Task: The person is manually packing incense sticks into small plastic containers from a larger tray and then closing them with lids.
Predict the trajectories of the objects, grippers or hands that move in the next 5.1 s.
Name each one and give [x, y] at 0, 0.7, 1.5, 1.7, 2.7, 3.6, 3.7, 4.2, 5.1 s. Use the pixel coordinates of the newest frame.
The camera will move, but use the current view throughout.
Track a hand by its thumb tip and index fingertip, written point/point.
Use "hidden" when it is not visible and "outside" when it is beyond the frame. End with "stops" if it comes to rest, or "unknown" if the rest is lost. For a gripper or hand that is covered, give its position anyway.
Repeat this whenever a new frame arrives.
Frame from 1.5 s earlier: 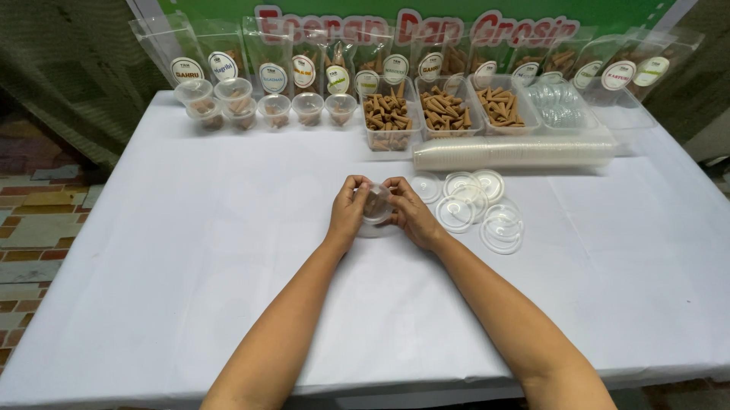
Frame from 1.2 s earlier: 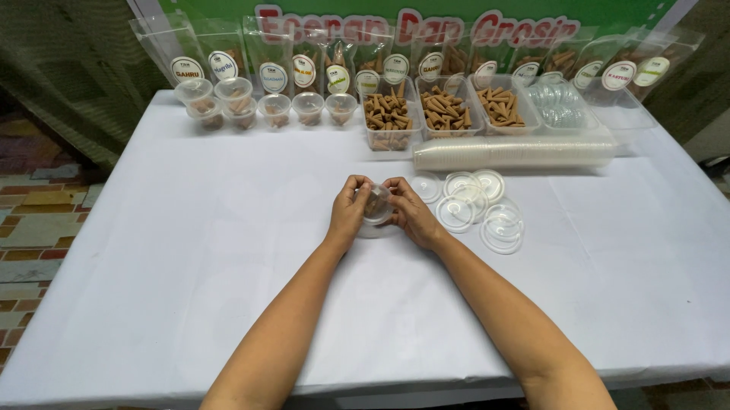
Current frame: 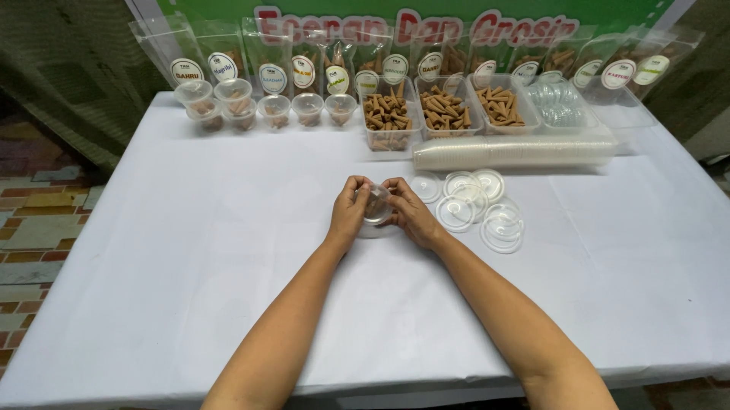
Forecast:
small clear plastic cup of incense cones: [375, 207] [375, 207] [377, 208] [380, 199] [381, 199] [378, 205] [381, 196] stops
round clear plastic lid: [375, 204] [376, 203] [377, 204] [382, 194] [382, 195] [378, 202] [382, 191] stops
right hand: [385, 193]/[380, 186] [384, 194]/[379, 186] [386, 194]/[381, 186] [394, 185]/[388, 178] [394, 186]/[389, 178] [389, 193]/[385, 183] [396, 186]/[393, 175] stops

